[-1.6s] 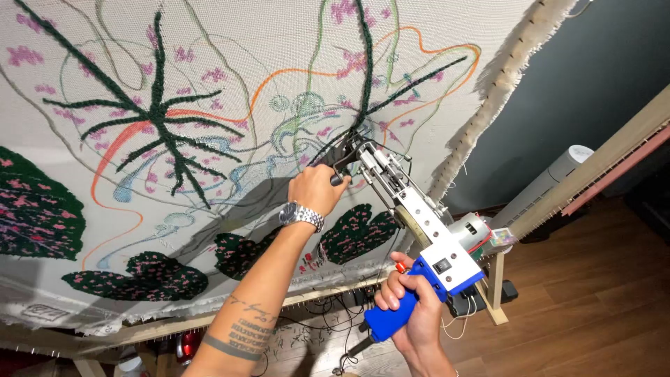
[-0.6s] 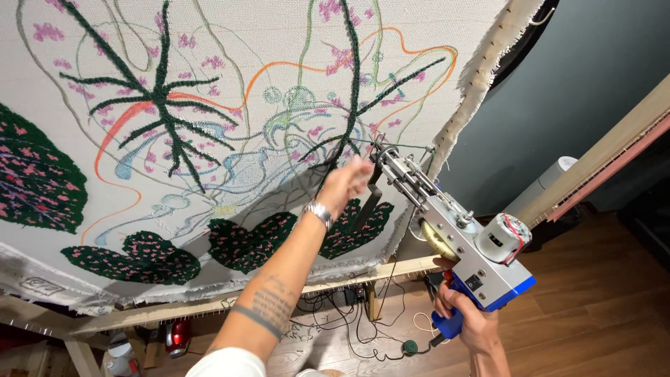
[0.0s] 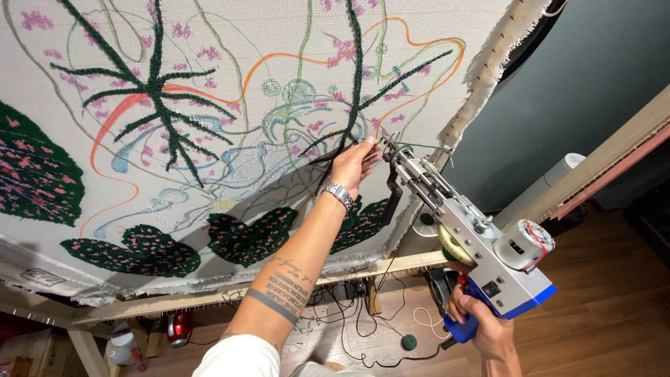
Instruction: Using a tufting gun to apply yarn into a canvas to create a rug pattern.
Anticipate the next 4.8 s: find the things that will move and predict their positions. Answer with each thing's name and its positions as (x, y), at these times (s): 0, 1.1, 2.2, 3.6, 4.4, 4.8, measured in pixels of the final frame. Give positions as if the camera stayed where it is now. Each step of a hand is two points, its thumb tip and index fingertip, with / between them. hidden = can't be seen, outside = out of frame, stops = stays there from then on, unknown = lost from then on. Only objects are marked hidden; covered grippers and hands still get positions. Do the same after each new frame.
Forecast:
tufting gun with blue handle: (469, 239) (484, 239) (465, 234) (478, 229) stops
green yarn strand: (414, 145) (425, 177) stops
left hand: (371, 139)/(376, 144) (315, 147)/(307, 144) (405, 223)/(402, 205) (397, 229)/(393, 229) (396, 214)/(404, 212) (395, 210)/(406, 204)
right hand: (463, 297)/(454, 271) (488, 305)/(479, 279) (488, 298)/(473, 279) (498, 279)/(495, 265) (492, 284)/(477, 268) (495, 280)/(485, 264)

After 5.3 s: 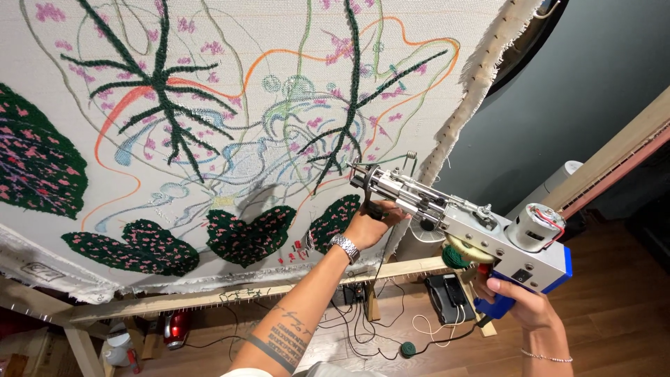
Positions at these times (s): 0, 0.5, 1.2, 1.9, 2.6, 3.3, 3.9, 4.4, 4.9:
tufting gun with blue handle: (473, 228) (472, 229) (386, 249) (330, 293) (280, 305) (288, 308) (284, 317) (292, 316) (290, 325)
green yarn strand: (392, 159) (392, 159) (380, 185) (369, 210) (370, 238) (352, 258) (331, 268) (336, 271) (336, 273)
metal scissors: hidden hidden hidden hidden hidden hidden hidden (364, 270) (386, 276)
left hand: (406, 219)/(399, 220) (399, 217)/(399, 221) (361, 197)/(368, 189) (376, 239)/(380, 228) (351, 237)/(357, 225) (350, 256)/(352, 264) (332, 264)/(337, 271) (336, 272)/(339, 275) (339, 274)/(343, 277)
right hand: (493, 282)/(483, 262) (493, 282)/(486, 266) (405, 351)/(383, 307) (375, 209)/(367, 204) (396, 228)/(394, 223) (358, 258)/(359, 254) (369, 271)/(368, 273) (363, 268)/(366, 270) (385, 284)/(383, 281)

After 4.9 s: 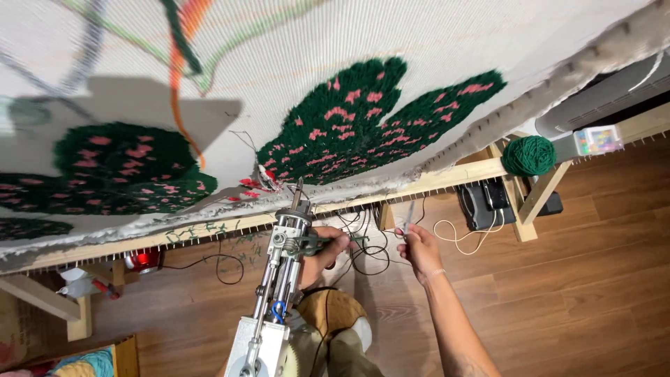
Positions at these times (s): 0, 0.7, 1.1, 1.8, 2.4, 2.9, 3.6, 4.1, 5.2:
tufting gun with blue handle: (262, 335) (258, 347) (255, 343) (255, 352) (235, 360) (239, 336) (229, 338) outside outside
green yarn strand: (340, 238) (335, 238) (334, 234) (328, 241) (295, 245) (282, 240) (285, 236) (273, 244) (210, 270)
metal scissors: (408, 220) (403, 239) (395, 270) (375, 280) (376, 213) (397, 188) (371, 194) hidden hidden
wire yarn threader with tassel: (262, 171) (262, 171) (262, 171) (262, 171) (262, 171) (262, 171) (262, 171) (262, 171) (261, 185)
left hand: (345, 242)/(350, 244) (347, 238)/(351, 245) (343, 235)/(347, 241) (336, 243)/(337, 246) (298, 245)/(304, 247) (281, 243)/(290, 244) (284, 230)/(295, 231) (288, 246)/(299, 232) (226, 254)/(249, 253)
right hand: (408, 233)/(404, 228) (412, 272)/(399, 250) (398, 298)/(381, 288) (378, 311)/(381, 320) (387, 228)/(387, 223) (402, 189)/(401, 188) (299, 235)/(289, 221) (349, 188)/(335, 186) (288, 166)/(291, 158)

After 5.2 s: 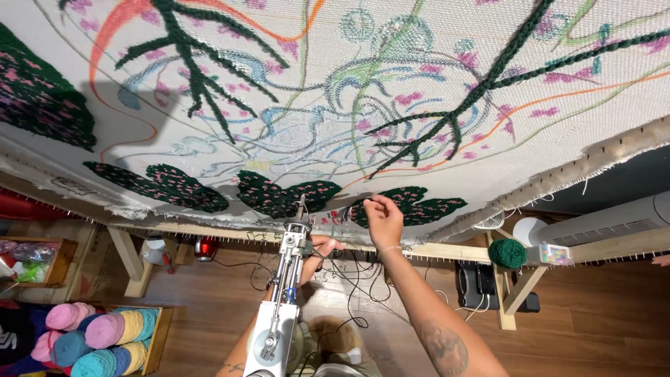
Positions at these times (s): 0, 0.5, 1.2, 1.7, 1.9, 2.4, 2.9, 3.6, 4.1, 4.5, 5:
tufting gun with blue handle: (276, 319) (282, 324) (296, 315) (305, 313) (306, 312) (304, 311) (303, 313) (298, 306) (299, 304) (301, 304) (308, 306)
green yarn strand: (319, 249) hidden hidden hidden hidden hidden hidden (299, 214) (274, 225) (269, 218) (271, 219)
wire yarn threader with tassel: (352, 209) (348, 211) (311, 215) (314, 217) (317, 215) (300, 211) (291, 205) (282, 200) (284, 204) (282, 202) (258, 193)
left hand: (332, 243)/(339, 246) (330, 247)/(337, 249) (330, 243)/(333, 237) (323, 234)/(329, 230) (332, 243)/(337, 235) (315, 225)/(325, 226) (315, 231)/(316, 228) (287, 224)/(298, 217) (294, 228)/(296, 216) (280, 217)/(289, 216) (290, 223)/(298, 229)
right hand: (367, 202)/(369, 197) (355, 196)/(360, 197) (306, 208)/(306, 202) (310, 207)/(310, 203) (313, 205)/(312, 202) (309, 209)/(301, 193) (287, 214)/(283, 210) (297, 221)/(292, 212) (290, 234)/(287, 225) (284, 225)/(283, 217) (275, 215)/(273, 209)

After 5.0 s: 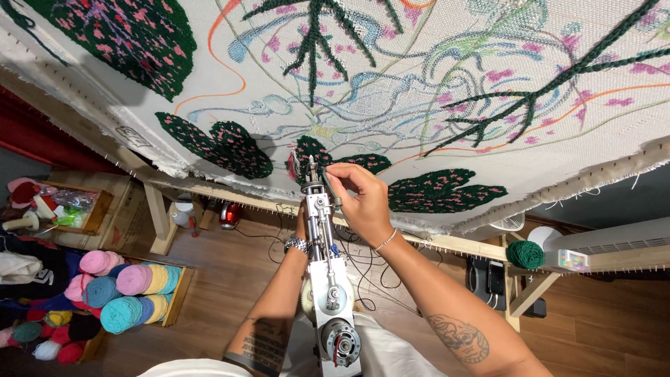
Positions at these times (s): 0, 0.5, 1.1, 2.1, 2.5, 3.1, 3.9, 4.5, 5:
tufting gun with blue handle: (330, 278) (330, 280) (338, 283) (335, 283) (332, 283) (332, 288) (325, 291) (320, 293) (319, 291)
green yarn strand: (328, 180) (328, 185) hidden (343, 184) (349, 177) (338, 190) (337, 205) (330, 205) (326, 205)
wire yarn threader with tassel: (294, 165) (295, 161) (311, 176) (362, 193) (371, 195) (372, 225) (381, 241) (465, 219) (460, 204)
left hand: (320, 198)/(327, 205) (319, 198)/(328, 207) (327, 194)/(344, 199) (331, 194)/(342, 197) (341, 198)/(351, 196) (341, 200)/(351, 195) (330, 202)/(341, 206) (334, 205)/(329, 208) (340, 206)/(335, 207)
right hand: (331, 177)/(330, 171) (327, 178)/(325, 168) (334, 172)/(323, 161) (343, 174)/(338, 176) (382, 198)/(380, 199) (378, 218)/(372, 219) (415, 198)/(408, 198) (514, 185)/(510, 186) (513, 178)/(517, 177)

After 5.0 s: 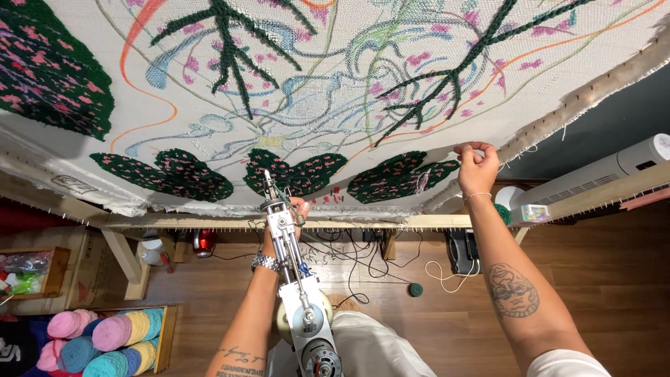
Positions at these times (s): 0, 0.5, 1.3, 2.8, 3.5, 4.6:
tufting gun with blue handle: (303, 293) (303, 294) (310, 288) (365, 206) (368, 208) (363, 207)
green yarn strand: (293, 207) (296, 206) (303, 205) (416, 174) (451, 178) (476, 187)
left hand: (308, 206)/(303, 208) (309, 205)/(307, 207) (295, 203)/(306, 202) (292, 195)/(284, 201) (296, 195)/(289, 199) (291, 198)/(294, 201)
right hand: (466, 146)/(470, 144) (462, 144)/(464, 146) (345, 221)/(342, 209) (497, 190)/(489, 196) (561, 197)/(553, 205) (598, 212)/(587, 219)

